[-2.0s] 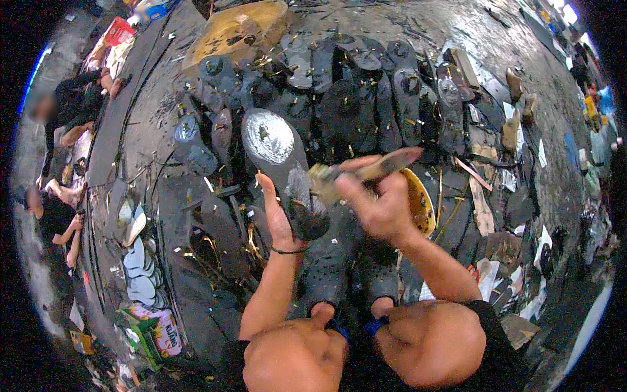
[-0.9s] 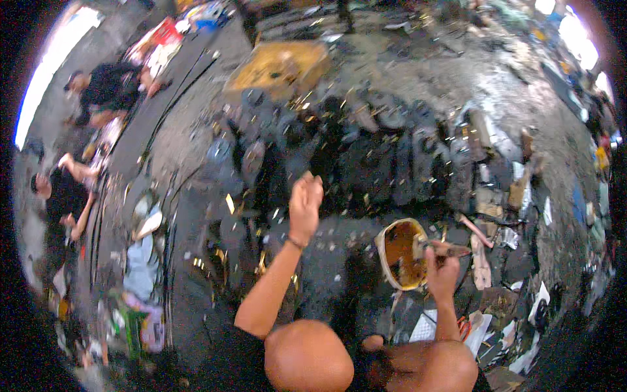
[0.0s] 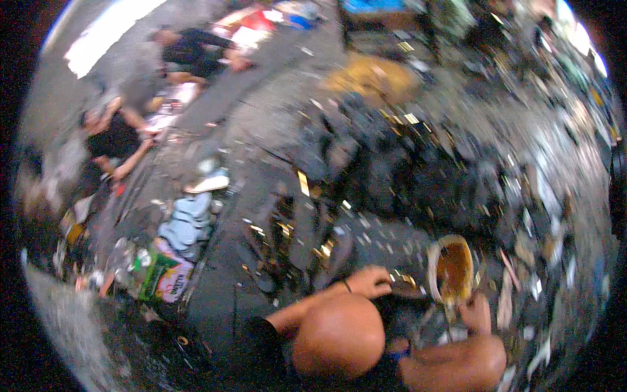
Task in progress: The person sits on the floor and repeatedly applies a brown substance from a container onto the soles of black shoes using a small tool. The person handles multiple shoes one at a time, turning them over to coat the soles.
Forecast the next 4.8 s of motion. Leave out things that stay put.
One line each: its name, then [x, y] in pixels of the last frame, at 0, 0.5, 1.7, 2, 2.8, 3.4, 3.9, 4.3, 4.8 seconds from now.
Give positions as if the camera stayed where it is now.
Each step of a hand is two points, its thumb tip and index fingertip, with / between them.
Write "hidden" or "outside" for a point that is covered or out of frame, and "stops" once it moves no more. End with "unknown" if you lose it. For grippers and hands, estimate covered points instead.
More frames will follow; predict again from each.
wooden-handled glue brush: [458, 310] [484, 280] [437, 229] [465, 217] [437, 220] [452, 222] [454, 245] [482, 267] [473, 307]
black sandal with gold straps: [397, 284] [407, 299] [387, 262] [396, 251] [377, 197] [378, 197] [336, 131] [346, 117] [346, 117]
left hand: [388, 286]/[385, 283] [410, 321]/[421, 301] [385, 225]/[398, 227] [392, 226]/[402, 228] [372, 183]/[397, 192] [371, 185]/[398, 196] [319, 141]/[332, 141] [301, 242]/[290, 229] [378, 310]/[384, 289]
right hand: [459, 300]/[468, 301] [477, 280]/[479, 273] [429, 227]/[434, 221] [439, 225]/[446, 219] [427, 224]/[433, 217] [430, 226]/[434, 222] [445, 246]/[448, 240] [472, 266]/[479, 262] [465, 303]/[466, 304]

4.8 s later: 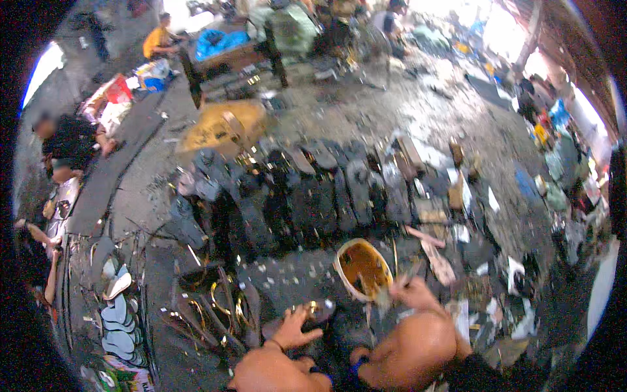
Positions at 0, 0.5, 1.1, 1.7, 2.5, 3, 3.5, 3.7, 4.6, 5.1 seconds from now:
wooden-handled glue brush: [397, 287] [343, 231] [305, 269] [324, 240] [299, 242] [312, 253] [376, 255] [372, 261] [381, 282] [386, 291]
black sandal with gold straps: [302, 318] [290, 284] [282, 277] [286, 318] [260, 250] [267, 254] [208, 238] [214, 248] stops
black sandal with gold straps: hidden [190, 277] [190, 277] [190, 277] [190, 277] [190, 277] [190, 277] [192, 280] [206, 269] [305, 313]
left hand: [314, 335]/[307, 315] [276, 273]/[291, 265] [259, 270]/[271, 263] [270, 320]/[292, 318] [240, 250]/[269, 246] [249, 256]/[266, 250] [209, 262]/[207, 257] [200, 280]/[193, 281] [221, 282]/[196, 268] [325, 332]/[320, 309]
right hand: [386, 288]/[389, 288] [330, 238]/[328, 231] [295, 259]/[300, 255] [323, 236]/[319, 235] [283, 260]/[286, 255] [302, 260]/[305, 255] [368, 259]/[371, 255] [369, 260]/[373, 255] [384, 285]/[390, 274] [386, 289]/[392, 284]

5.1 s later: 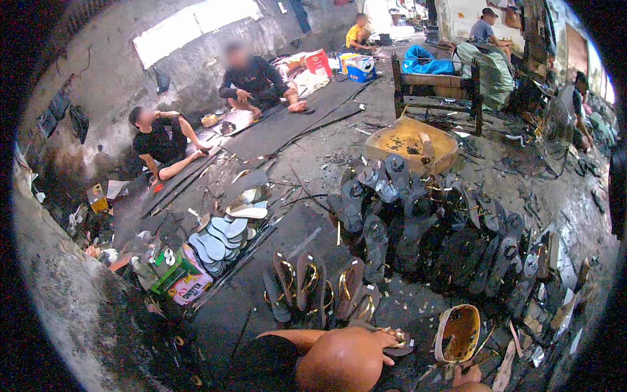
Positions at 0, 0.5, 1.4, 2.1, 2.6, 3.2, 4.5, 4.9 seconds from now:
wooden-handled glue brush: [455, 369] [485, 327] [455, 271] [425, 293] [426, 294] [418, 307] [470, 355] [469, 355]
black sandal with gold straps: [387, 340] [395, 336] [404, 304] [397, 264] [403, 262] [408, 280] [410, 237] [410, 237]
black sandal with gold straps: [306, 279] [306, 279] [306, 279] [306, 279] [306, 279] [306, 279] [304, 282] [317, 307]
left hand: [386, 365]/[401, 346] [412, 345]/[418, 335] [397, 279]/[409, 284] [385, 256]/[404, 268] [392, 252]/[414, 266] [399, 271]/[414, 280] [318, 308]/[317, 301] [328, 306]/[326, 301]
right hand: [456, 368]/[464, 367] [482, 327]/[483, 324] [436, 275]/[442, 269] [418, 288]/[423, 286] [416, 292]/[422, 289] [404, 311]/[411, 303] [459, 357]/[470, 356] [459, 357]/[472, 357]

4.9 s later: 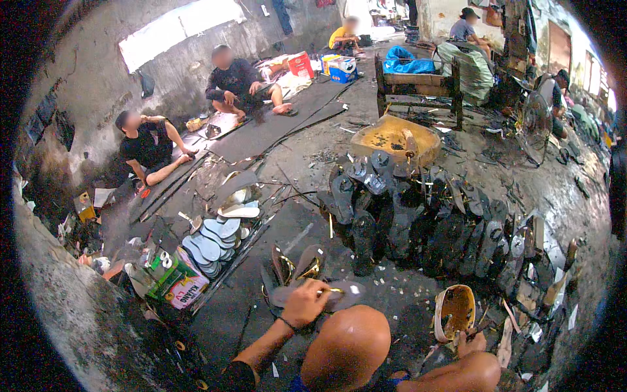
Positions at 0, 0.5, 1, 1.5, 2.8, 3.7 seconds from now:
wooden-handled glue brush: [468, 335] [460, 343] [427, 252] [433, 266] [435, 267] [477, 297]
black sandal with gold straps: [318, 295] [379, 312] [403, 274] [407, 272] [407, 246] [437, 198]
left hand: [329, 294]/[326, 289] [391, 325]/[389, 308] [391, 251]/[410, 256] [390, 254]/[406, 257] [388, 234]/[407, 246] [403, 206]/[409, 210]
right hand: [459, 338]/[472, 337] [451, 351]/[460, 347] [418, 258]/[424, 250] [419, 270]/[423, 264] [422, 269]/[427, 266] [465, 294]/[469, 290]

